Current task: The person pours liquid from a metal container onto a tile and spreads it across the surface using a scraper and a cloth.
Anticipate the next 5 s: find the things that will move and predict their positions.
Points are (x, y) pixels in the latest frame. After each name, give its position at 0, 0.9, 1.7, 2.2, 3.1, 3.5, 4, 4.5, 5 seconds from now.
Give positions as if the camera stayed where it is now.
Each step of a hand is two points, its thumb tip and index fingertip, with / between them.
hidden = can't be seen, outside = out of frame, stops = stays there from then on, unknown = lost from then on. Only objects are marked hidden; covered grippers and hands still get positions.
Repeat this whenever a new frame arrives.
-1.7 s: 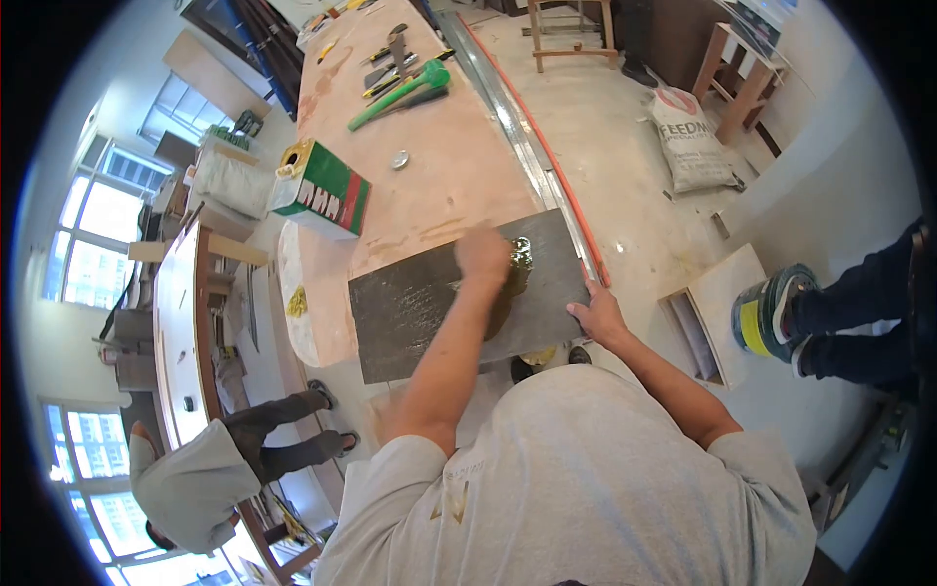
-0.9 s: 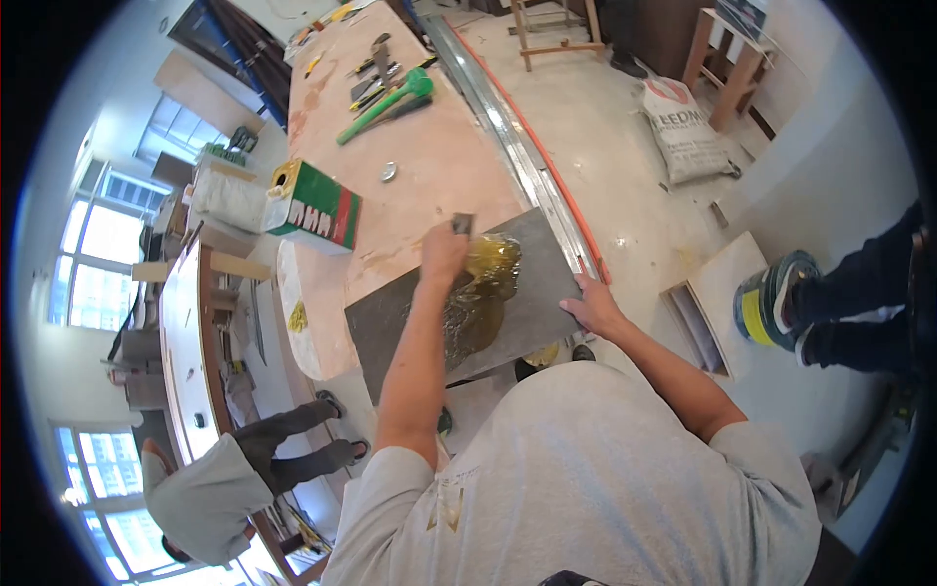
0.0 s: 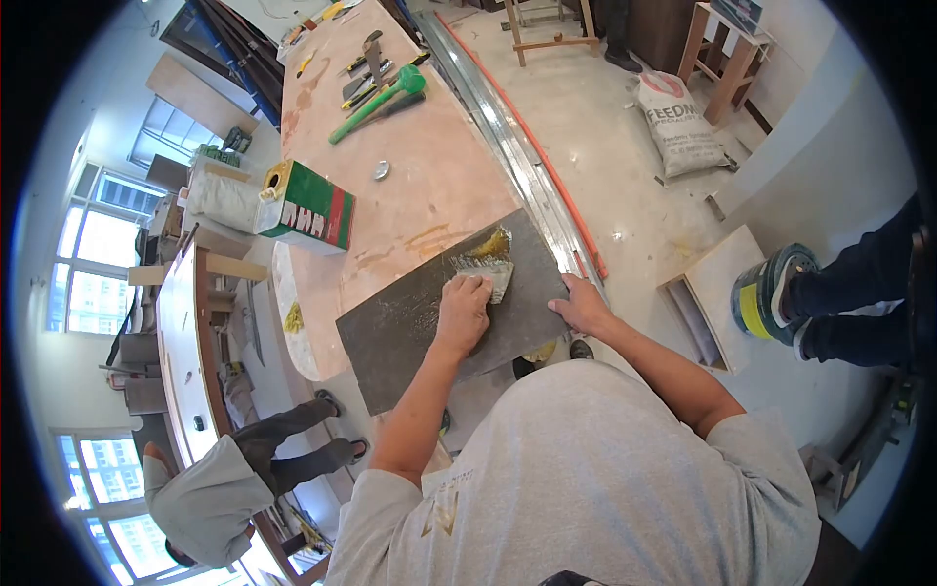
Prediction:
flat metal scraper: (488, 278) (506, 234) (532, 250) (514, 250) (517, 230) (511, 227) (512, 255) (451, 259) (465, 276)
left hand: (479, 300)/(491, 284) (505, 252)/(509, 237) (527, 263)/(531, 247) (517, 267)/(520, 248) (514, 251)/(516, 242) (517, 247)/(515, 233) (496, 260)/(499, 256) (435, 274)/(436, 271) (466, 303)/(468, 296)

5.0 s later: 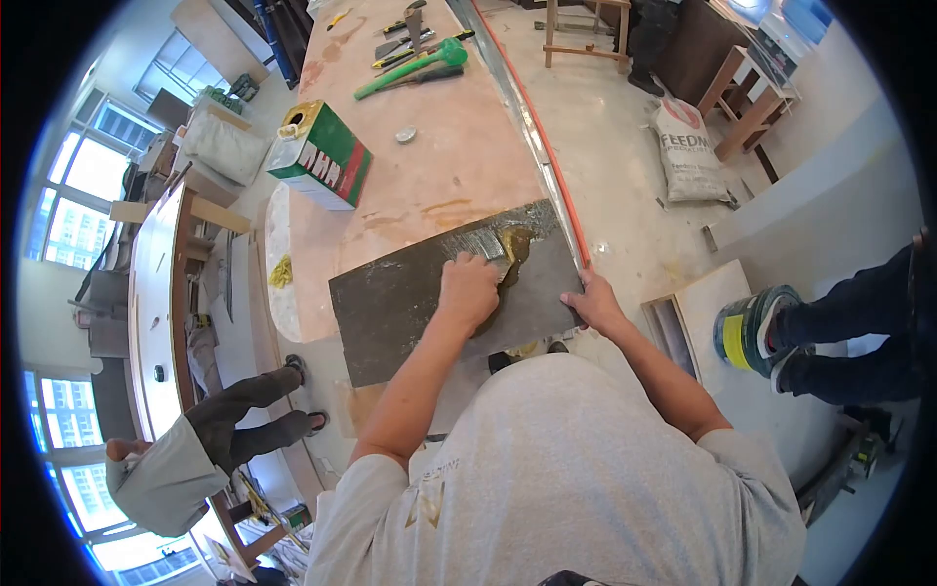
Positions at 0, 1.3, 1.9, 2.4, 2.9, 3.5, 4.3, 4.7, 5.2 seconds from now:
flat metal scraper: (488, 253) (552, 217) (497, 279) (427, 307) (413, 312) (451, 302) stops
small yellow cloth: (280, 272) (280, 272) (280, 272) (280, 272) (280, 272) (280, 272) (325, 234) (376, 216) (449, 195)
left hand: (485, 281)/(486, 275) (540, 225)/(541, 223) (476, 276)/(484, 275) (423, 326)/(414, 321) (420, 328)/(413, 331) (413, 278)/(395, 269) (327, 234)/(327, 229) (456, 205)/(456, 207) (446, 199)/(445, 196)
right hand: (565, 297)/(573, 279) (574, 296)/(574, 300) (575, 294)/(572, 297) (578, 279)/(565, 293) (573, 279)/(563, 292) (582, 300)/(572, 309) (583, 304)/(574, 310) (580, 313)/(570, 317) (582, 317)/(571, 322)

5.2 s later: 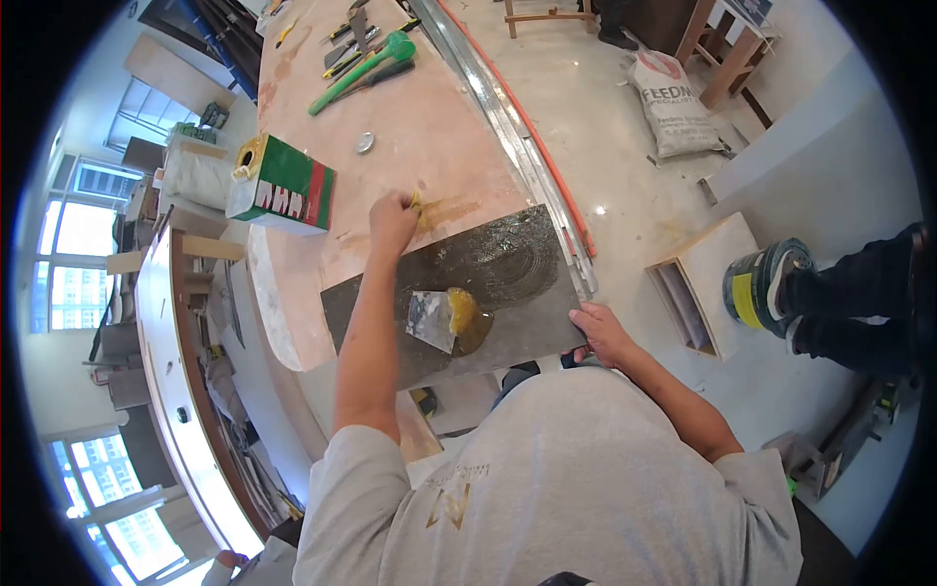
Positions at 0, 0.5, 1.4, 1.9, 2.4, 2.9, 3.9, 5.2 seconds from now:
small yellow cloth: (414, 204) (415, 226) (474, 205) (535, 190) (390, 211) (364, 220) (478, 175) (396, 218)
left hand: (411, 209)/(410, 205) (405, 229)/(408, 226) (472, 214)/(472, 213) (525, 190)/(523, 190) (395, 219)/(392, 218) (379, 223)/(373, 222) (491, 189)/(491, 186) (401, 225)/(389, 229)

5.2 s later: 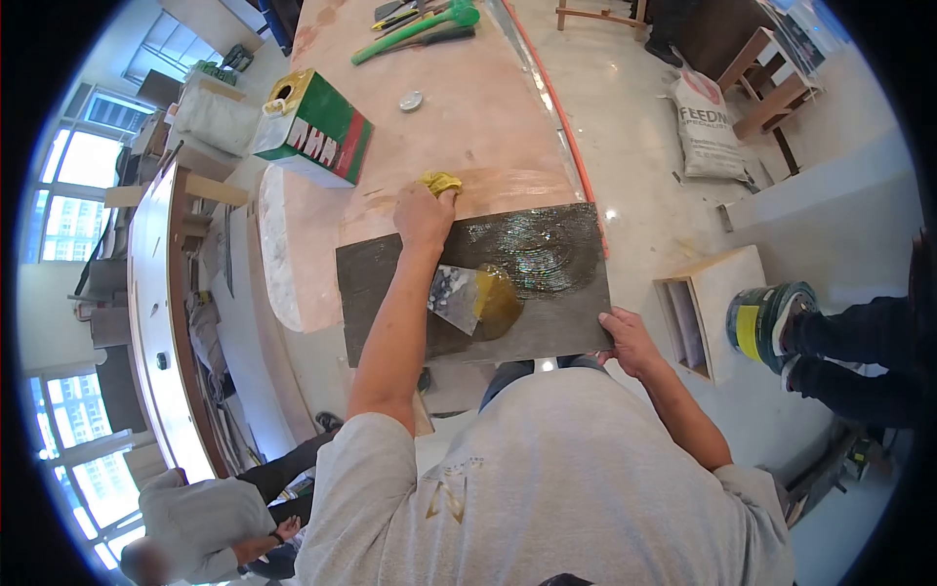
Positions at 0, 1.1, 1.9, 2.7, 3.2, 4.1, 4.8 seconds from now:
dark gray rectangular tile: (474, 287) (468, 291) (478, 284) (475, 291) (475, 296) (476, 305) (458, 276)
small yellow cloth: (441, 185) hidden (426, 170) (517, 191) (499, 211) (502, 215) (276, 257)
left hand: (443, 193)/(429, 195) (527, 173)/(525, 174) (435, 186)/(427, 187) (514, 190)/(514, 189) (489, 212)/(496, 207) (495, 220)/(497, 215) (279, 271)/(277, 269)
right hand: (602, 314)/(590, 318) (600, 313)/(589, 319) (601, 318)/(590, 322) (598, 324)/(587, 326) (598, 329)/(586, 333) (601, 340)/(591, 345) (604, 266)/(595, 271)

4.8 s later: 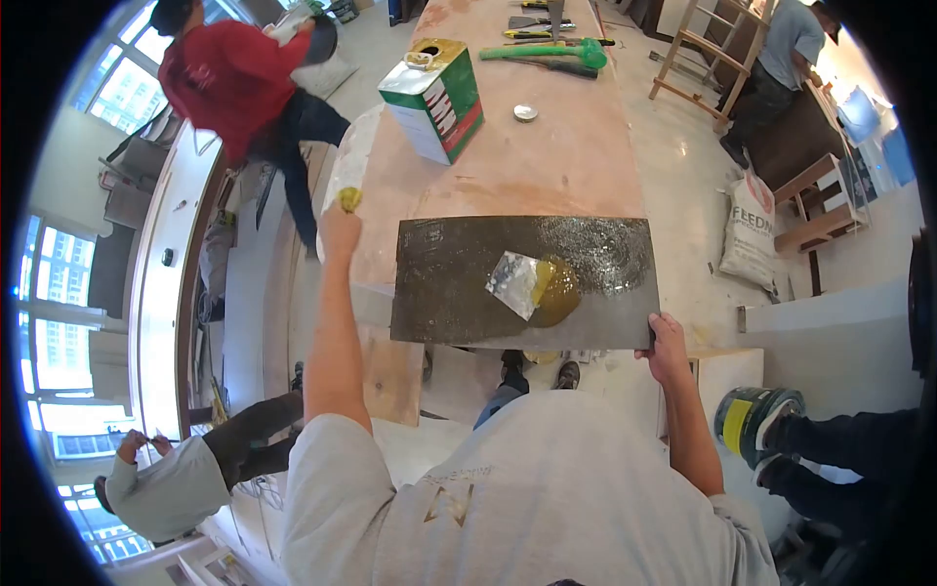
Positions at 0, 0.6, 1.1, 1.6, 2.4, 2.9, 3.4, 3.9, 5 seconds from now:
flat metal scraper: (518, 283) (518, 283) (518, 283) (518, 284) (519, 279) (520, 282) (519, 281) (522, 281) (542, 289)
small yellow cloth: (348, 198) (344, 220) (341, 242) stops
left hand: (347, 212)/(344, 209) (354, 235)/(349, 234) (486, 296)/(477, 290) (467, 252)/(478, 271) (490, 230)/(490, 259) (499, 245)/(493, 260) (493, 249)/(491, 261) (499, 248)/(495, 260) (517, 262)/(509, 270)
right hand: (655, 315)/(645, 318) (650, 301)/(641, 305) (639, 311)/(639, 316) (541, 314)/(551, 288) (545, 330)/(563, 322) (552, 324)/(569, 321) (595, 349)/(595, 369) (587, 328)/(570, 346) (587, 331)/(566, 347)

